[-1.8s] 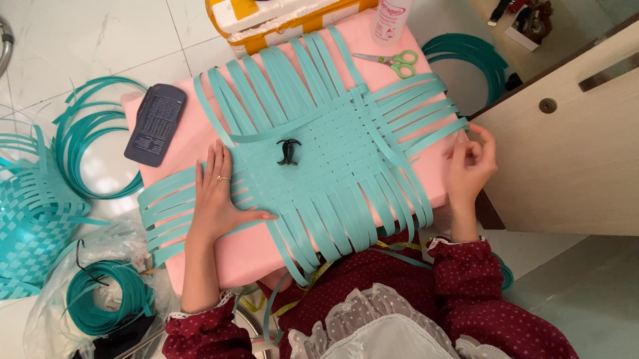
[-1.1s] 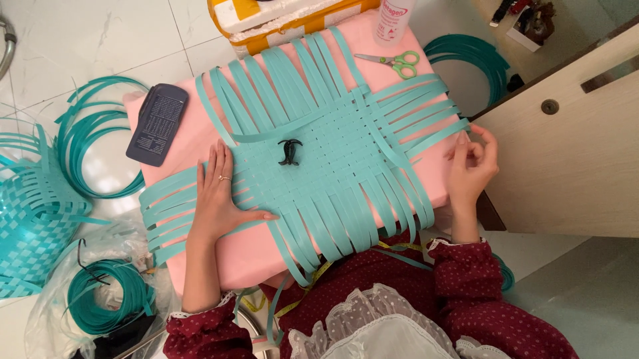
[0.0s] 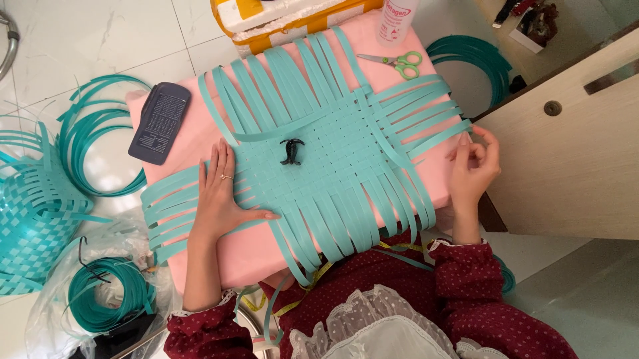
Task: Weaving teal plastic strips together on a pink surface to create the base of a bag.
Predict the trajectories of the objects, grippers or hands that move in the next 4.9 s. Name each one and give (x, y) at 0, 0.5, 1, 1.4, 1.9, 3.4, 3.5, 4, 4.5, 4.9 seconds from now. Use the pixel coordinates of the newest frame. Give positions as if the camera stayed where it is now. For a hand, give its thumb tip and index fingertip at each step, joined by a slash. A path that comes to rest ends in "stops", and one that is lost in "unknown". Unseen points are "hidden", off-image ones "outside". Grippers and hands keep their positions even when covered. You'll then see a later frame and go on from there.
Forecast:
right hand: (464, 136)/(473, 129) (464, 136)/(471, 130) (463, 135)/(471, 129) (462, 135)/(470, 130) (462, 136)/(470, 130) (463, 136)/(466, 132) (462, 136)/(466, 132) (462, 135)/(463, 134) stops

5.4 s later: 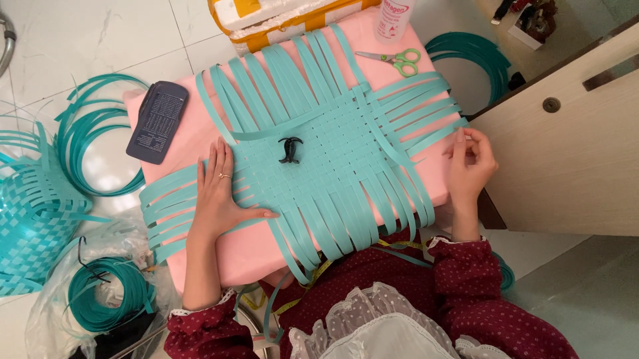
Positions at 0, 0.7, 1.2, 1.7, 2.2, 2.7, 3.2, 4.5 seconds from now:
teal plastic strip: (438, 135) (439, 135) (439, 135) (461, 124) (496, 110) (496, 119) (483, 114) (375, 177)
right hand: (460, 131)/(459, 131) (458, 131)/(457, 132) (464, 129)/(466, 127) (480, 125)/(488, 110) (491, 114)/(515, 94) (472, 134)/(499, 101) (427, 153)/(440, 127) (397, 189)/(390, 179)

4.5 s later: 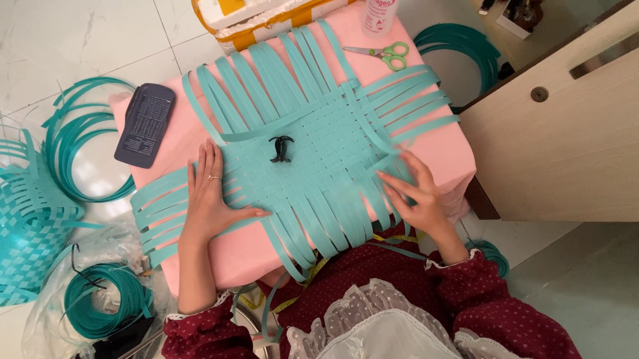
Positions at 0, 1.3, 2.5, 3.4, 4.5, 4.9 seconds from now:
teal plastic strip: (364, 175) (318, 179) (300, 184) stops
left hand: (269, 217)/(217, 144) (369, 161)/(375, 128) (366, 159)/(379, 140) (366, 158)/(372, 124) (371, 163)/(366, 121) (373, 164)/(366, 120)
right hand: (387, 186)/(379, 175) (373, 187)/(364, 174) (419, 208)/(397, 199) (450, 168)/(410, 161) (418, 144)/(428, 133) (403, 160)/(406, 146)

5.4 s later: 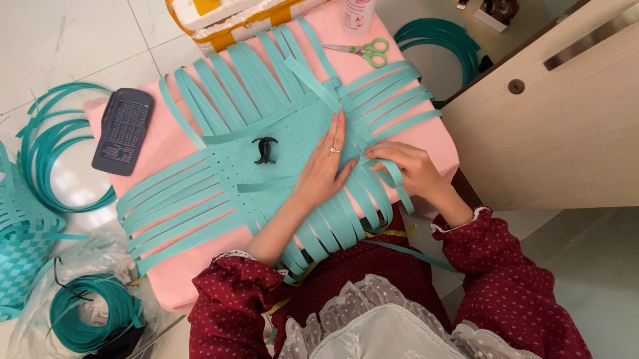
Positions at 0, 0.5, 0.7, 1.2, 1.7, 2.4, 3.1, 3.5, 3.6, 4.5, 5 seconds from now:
right hand: (368, 166)/(366, 156) (364, 169)/(362, 159) (371, 167)/(368, 158) (369, 159)/(368, 153) (368, 154)/(367, 151) (371, 153)/(365, 147) (353, 131)/(355, 122) (349, 96)/(356, 93) (347, 80)/(355, 81) (305, 26)/(317, 28) (346, 57)/(347, 32)

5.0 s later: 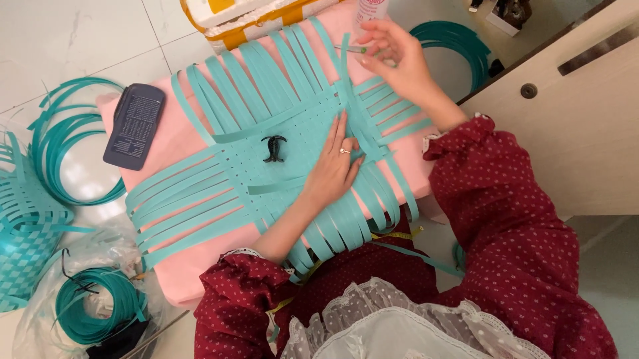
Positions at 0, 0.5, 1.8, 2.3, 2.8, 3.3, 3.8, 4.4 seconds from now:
left hand: (361, 156)/(356, 154) (361, 157)/(358, 126) (363, 156)/(344, 121) (374, 170)/(331, 91) (374, 167)/(332, 94) (375, 166)/(331, 94) (376, 169)/(334, 95) (383, 163)/(347, 91)
right hand: (360, 57)/(362, 33) (359, 111)/(362, 99) (356, 136)/(356, 126) (353, 130)/(359, 112) (355, 119)/(363, 118) (358, 131)/(356, 117) (342, 99)/(343, 95) (353, 132)/(346, 105)

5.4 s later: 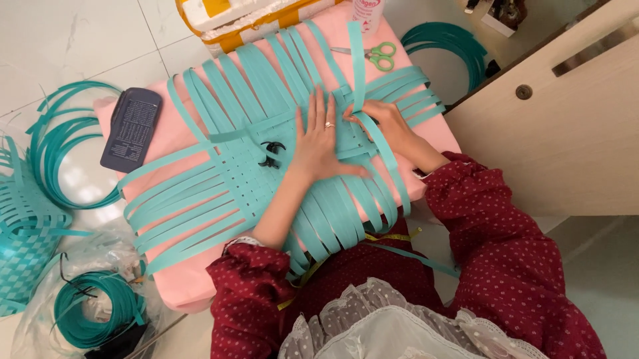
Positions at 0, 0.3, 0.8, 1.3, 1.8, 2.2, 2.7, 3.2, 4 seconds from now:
teal woven bag base: (293, 155) (290, 156) (289, 156) (283, 157) (283, 157) (279, 160) (280, 159) (283, 159) (286, 156)
left hand: (368, 180)/(331, 96) (353, 182)/(318, 103) (350, 176)/(317, 105) (251, 162)/(207, 113) (160, 157)/(139, 145) (182, 162)/(161, 144) (196, 166)/(187, 148) (208, 167)/(188, 155) (207, 163)/(186, 154)
right hand: (349, 120)/(344, 116) (344, 122)/(344, 114) (353, 119)/(345, 111) (369, 119)/(369, 67) (372, 260)/(398, 265) (308, 151)/(298, 135) (245, 123)/(229, 112) (232, 143)/(219, 131) (234, 142)/(221, 130)

